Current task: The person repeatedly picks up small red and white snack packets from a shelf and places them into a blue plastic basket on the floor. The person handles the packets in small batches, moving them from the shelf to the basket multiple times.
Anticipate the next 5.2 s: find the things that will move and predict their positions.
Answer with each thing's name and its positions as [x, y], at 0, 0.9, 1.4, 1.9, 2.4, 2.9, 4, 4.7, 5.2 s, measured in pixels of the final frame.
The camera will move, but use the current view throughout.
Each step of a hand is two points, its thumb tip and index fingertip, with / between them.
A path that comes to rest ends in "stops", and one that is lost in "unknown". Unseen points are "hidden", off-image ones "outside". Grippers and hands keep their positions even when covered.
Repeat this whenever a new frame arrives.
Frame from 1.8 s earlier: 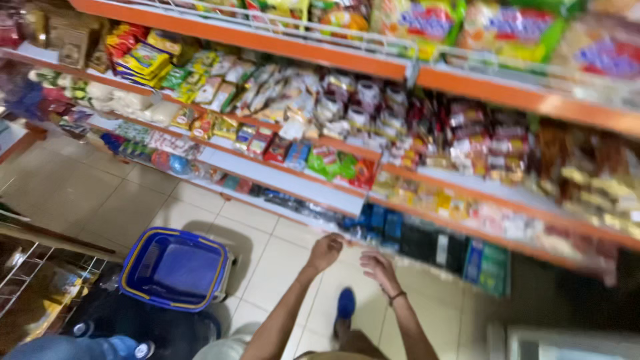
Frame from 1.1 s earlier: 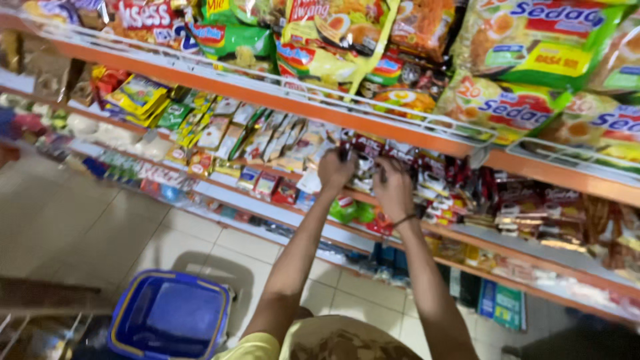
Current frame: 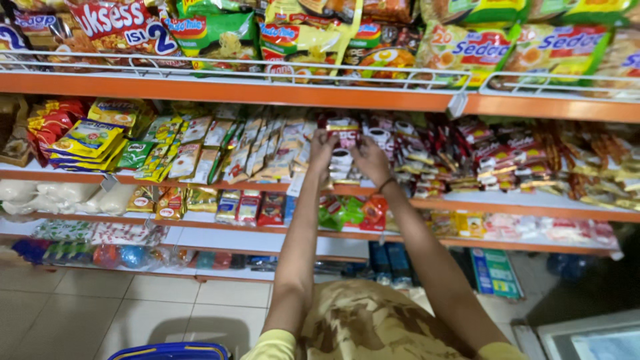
long strip of red and white ABC coffee sachets: [342, 148] [325, 160] [329, 175] [311, 252] [292, 282] [225, 297] [257, 302] [280, 307] [248, 319]
left hand: [337, 135]/[331, 132] [327, 149]/[319, 151] [348, 182]/[321, 165] [317, 246]/[313, 244] [304, 281]/[285, 271] [189, 286]/[194, 291] [216, 319]/[212, 312] [258, 312]/[234, 317] [224, 317]/[196, 319]
right hand: [348, 145]/[355, 136] [334, 159]/[338, 150] [341, 157]/[341, 151] [347, 225]/[349, 207] [321, 250]/[306, 256] [226, 285]/[227, 268] [277, 258]/[278, 253] [294, 268]/[293, 263] [321, 316]/[306, 306]

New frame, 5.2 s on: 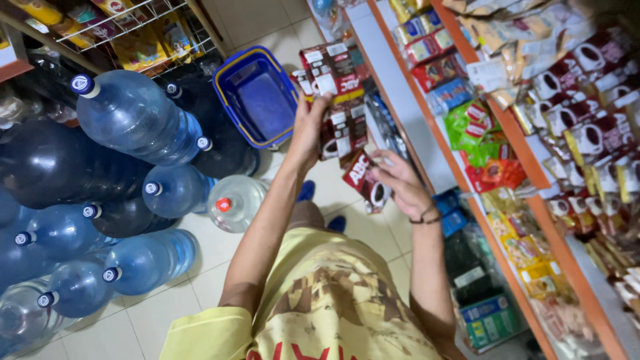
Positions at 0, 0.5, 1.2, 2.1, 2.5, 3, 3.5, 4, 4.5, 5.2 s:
long strip of red and white ABC coffee sachets: [340, 115] [359, 125] [334, 102] [267, 60] [263, 19] [291, 11] [263, 17] [259, 40] [266, 78] [268, 123]
left hand: [334, 91]/[321, 75] [345, 114]/[324, 82] [323, 96]/[312, 89] [229, 3]/[232, 12] outside [253, 18]/[265, 0] [228, 56]/[235, 64] [244, 65]/[231, 36] [266, 85]/[252, 86] [279, 173]/[277, 186]
right hand: [373, 170]/[374, 155] [401, 153]/[398, 136] [374, 80]/[374, 77] [304, 62]/[302, 55] [323, 37]/[316, 32] [319, 12]/[307, 6] [295, 7]/[283, 7] [286, 30]/[271, 37] [271, 75]/[270, 81] [267, 117]/[271, 118]

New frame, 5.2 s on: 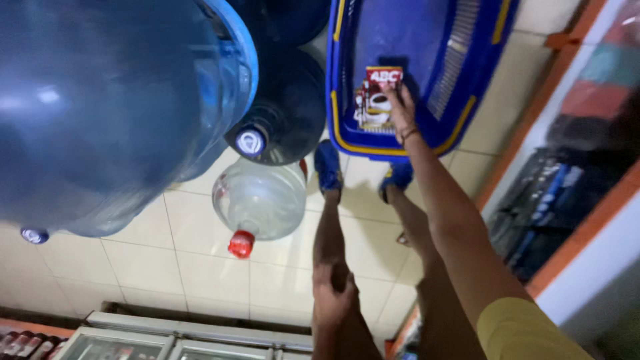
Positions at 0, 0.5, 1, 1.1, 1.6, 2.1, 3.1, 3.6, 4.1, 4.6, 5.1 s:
long strip of red and white ABC coffee sachets: [379, 98] [362, 82] [367, 105] stops
short pair of red and white ABC coffee sachets: [403, 239] [403, 239] [403, 239] [403, 239] [403, 239] [399, 244] outside outside outside outside [473, 262]
left hand: [349, 274]/[331, 261] [352, 274]/[343, 264] [354, 312]/[347, 297] [335, 310]/[333, 300] [313, 288]/[317, 281] [327, 303]/[333, 288] outside/[458, 350] outside outside outside [404, 266]/[399, 246]
right hand: [385, 85]/[389, 78] [364, 97]/[384, 81] [390, 249]/[390, 246] [377, 265]/[374, 266] [366, 258]/[363, 257] [393, 236]/[389, 245] outside outside outside outside [457, 252]/[464, 234]

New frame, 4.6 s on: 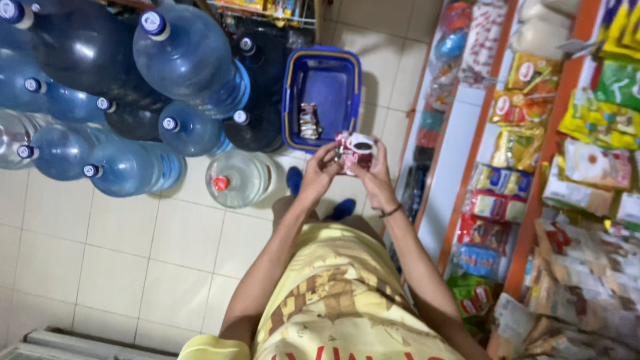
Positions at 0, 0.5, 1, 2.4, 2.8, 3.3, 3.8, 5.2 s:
short pair of red and white ABC coffee sachets: [355, 153] [338, 151] [332, 140] [326, 149] stops
left hand: [346, 161]/[341, 141] [309, 169]/[309, 164] [305, 223]/[303, 220] [290, 211]/[282, 214] [384, 288]/[390, 291] outside outside outside
right hand: [344, 162]/[371, 135] [334, 156]/[340, 152] [336, 140]/[335, 136] [302, 277]/[302, 276] [360, 320]/[363, 315] outside outside outside

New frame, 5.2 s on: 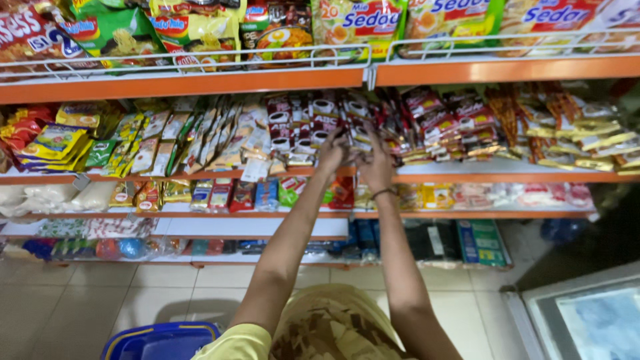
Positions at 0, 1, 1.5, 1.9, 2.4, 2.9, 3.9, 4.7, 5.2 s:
long strip of red and white ABC coffee sachets: [355, 130] [377, 128] [368, 133] [354, 190] [257, 283] [154, 343] [108, 337] outside [64, 331]
left hand: [344, 147]/[343, 127] [371, 151]/[367, 139] [375, 114]/[375, 121] [353, 191]/[348, 186] [231, 269]/[260, 271] [97, 348]/[118, 330] outside/[79, 350] outside outside
right hand: [354, 154]/[366, 123] [381, 133]/[387, 132] [379, 167]/[381, 141] [382, 173]/[386, 159] [251, 245]/[251, 244] [181, 317]/[187, 317] [96, 307]/[94, 291] [146, 328]/[145, 337] [48, 306]/[30, 320]

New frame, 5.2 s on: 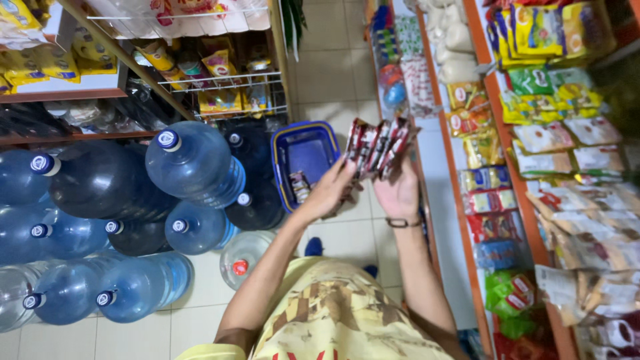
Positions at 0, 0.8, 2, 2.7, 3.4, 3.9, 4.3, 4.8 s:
long strip of red and white ABC coffee sachets: [378, 150] [358, 172] [399, 208] [357, 192] [309, 178] [306, 189] [317, 193] [312, 181]
left hand: [351, 157]/[344, 145] [329, 173]/[327, 145] [390, 247]/[396, 223] [356, 228]/[361, 203] [305, 203]/[310, 179] [309, 169]/[275, 173] [312, 178]/[290, 190] [304, 207]/[304, 213]
right hand: [406, 143]/[391, 132] [385, 160]/[368, 161] [397, 196]/[400, 204] [369, 177]/[349, 173] [330, 174]/[307, 179] [321, 183]/[315, 187] [316, 185]/[315, 186] [309, 172]/[314, 174]

